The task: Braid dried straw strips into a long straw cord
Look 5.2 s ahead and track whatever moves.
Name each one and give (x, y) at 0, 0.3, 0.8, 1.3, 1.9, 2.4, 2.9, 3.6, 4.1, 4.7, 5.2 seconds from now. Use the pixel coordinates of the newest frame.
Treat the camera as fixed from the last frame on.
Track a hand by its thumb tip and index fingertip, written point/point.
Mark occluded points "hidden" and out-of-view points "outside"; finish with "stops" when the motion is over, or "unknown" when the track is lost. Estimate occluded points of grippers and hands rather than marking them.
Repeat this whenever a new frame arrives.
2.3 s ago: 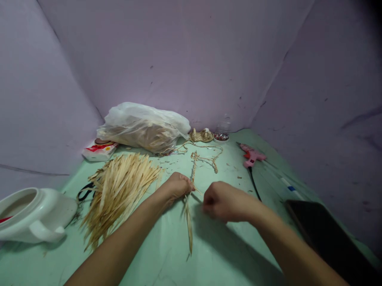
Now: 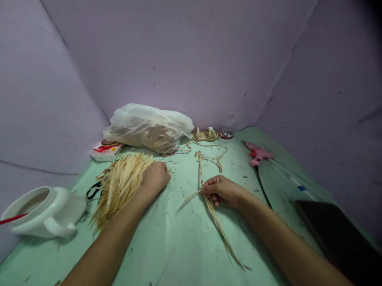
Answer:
braided straw cord: (201, 183) (201, 181) (201, 182) (200, 182) (200, 182) (201, 180) (198, 181) (198, 182) (200, 173) (199, 181) (199, 181)
single dried straw strip: (177, 200) (182, 207) (186, 220) (187, 219) (181, 218) hidden hidden hidden hidden hidden hidden
left hand: (164, 173)/(165, 174) (191, 187)/(191, 188) (197, 195)/(201, 188) (197, 192)/(198, 195) (198, 191)/(198, 194) (197, 192)/(197, 193) (197, 192)/(199, 193) (195, 189)/(195, 194) (209, 200)/(211, 208) (196, 192)/(200, 190) (196, 192)/(200, 190)

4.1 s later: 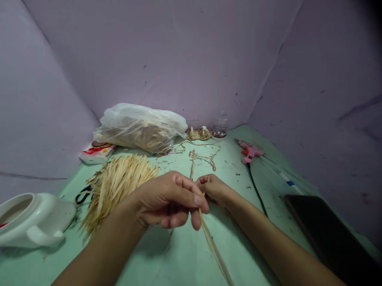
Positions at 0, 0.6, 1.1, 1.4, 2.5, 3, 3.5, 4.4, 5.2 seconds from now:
braided straw cord: (192, 173) (193, 181) stops
left hand: (200, 200)/(203, 208) (190, 192)/(193, 190) (190, 192)/(193, 190) (192, 191)/(192, 190) (198, 196)/(200, 196) (192, 192)/(194, 194) (190, 189)/(189, 192) (191, 186)/(189, 192) (192, 191)/(193, 191)
right hand: (194, 190)/(194, 191) (196, 192)/(195, 189) (195, 191)/(194, 189) (194, 191)/(194, 189) (195, 190)/(196, 187) (193, 189)/(195, 188) (192, 189)/(194, 189) (194, 188)/(195, 189) (197, 202)/(194, 203)

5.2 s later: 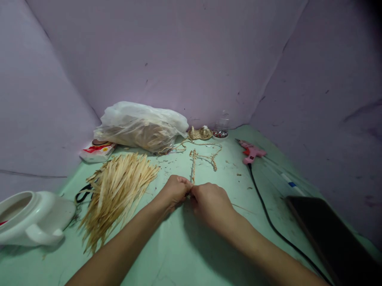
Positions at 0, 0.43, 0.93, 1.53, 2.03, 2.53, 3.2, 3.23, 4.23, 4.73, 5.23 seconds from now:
left hand: (192, 191)/(193, 190) (194, 189)/(192, 190) (187, 191)/(189, 196) (196, 214)/(203, 210) (186, 182)/(189, 181) (188, 194)/(189, 196) (192, 194)/(187, 192) (192, 194)/(187, 191) (191, 194)/(191, 196) (186, 193)/(187, 197) (193, 212)/(200, 209)
right hand: (198, 202)/(195, 202) (196, 189)/(194, 191) (196, 192)/(195, 193) (192, 189)/(194, 191) (192, 185)/(196, 190) (193, 191)/(195, 195) (197, 196)/(197, 198) (197, 197)/(196, 198) (191, 193)/(190, 195) (193, 194)/(195, 194) (192, 194)/(194, 195)

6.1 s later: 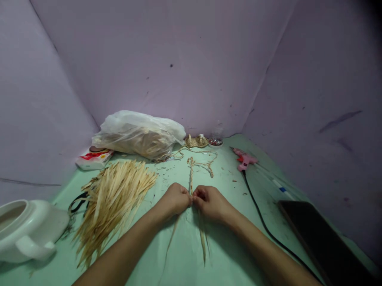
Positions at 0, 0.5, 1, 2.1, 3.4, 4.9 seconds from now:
right hand: (194, 200)/(194, 202) (197, 204)/(197, 206) (199, 197)/(197, 200) (194, 201)/(194, 201) (196, 217)/(193, 219) (195, 206)/(195, 207)

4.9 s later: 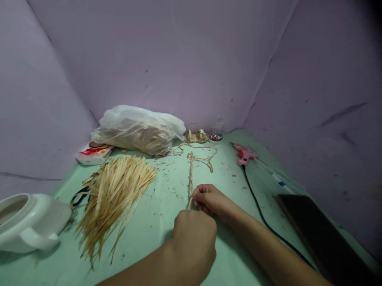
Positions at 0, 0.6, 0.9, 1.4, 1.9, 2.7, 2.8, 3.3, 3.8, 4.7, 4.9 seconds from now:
braided straw cord: (191, 185) (191, 182) (191, 181) (192, 182) (190, 184) (190, 183) (190, 182) (191, 174) (192, 182) stops
left hand: (207, 232)/(209, 232) (194, 197)/(194, 203) (187, 200)/(187, 203) (189, 199)/(187, 198) (192, 200)/(192, 200) (190, 205)/(188, 208) (195, 210)/(193, 212) (198, 198)/(196, 200) (197, 197)/(197, 200) (190, 202)/(190, 204) (192, 201)/(188, 200)
right hand: (194, 199)/(194, 200) (192, 196)/(195, 200) (197, 200)/(195, 201) (197, 206)/(195, 208) (203, 233)/(202, 239) (192, 200)/(192, 201) (193, 201)/(192, 201) (194, 201)/(195, 200) (191, 194)/(195, 199) (200, 202)/(199, 205) (197, 205)/(196, 207)

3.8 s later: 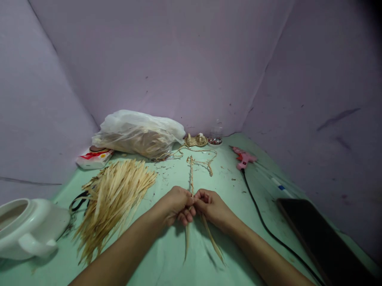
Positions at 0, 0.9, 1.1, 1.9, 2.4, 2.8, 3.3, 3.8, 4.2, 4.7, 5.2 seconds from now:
braided straw cord: (192, 186) (193, 188) (193, 188) (192, 193) (192, 196) (192, 195) (193, 197) (194, 190) (194, 188) (196, 195) (197, 189)
left hand: (196, 202)/(196, 204) (190, 207)/(189, 209) (192, 206)/(188, 205) (194, 209)/(192, 211) (190, 212)/(191, 214) (190, 213)/(191, 214) (193, 212)/(194, 217) (200, 218)/(200, 225) (187, 209)/(191, 220) (184, 204)/(187, 211) (189, 204)/(190, 213)
right hand: (190, 199)/(195, 204) (199, 207)/(199, 210) (196, 210)/(196, 212) (203, 194)/(202, 199) (196, 209)/(196, 211) (195, 211)/(199, 211) (196, 209)/(196, 211) (198, 202)/(198, 203) (196, 200)/(200, 206) (198, 200)/(200, 204) (199, 199)/(201, 204)

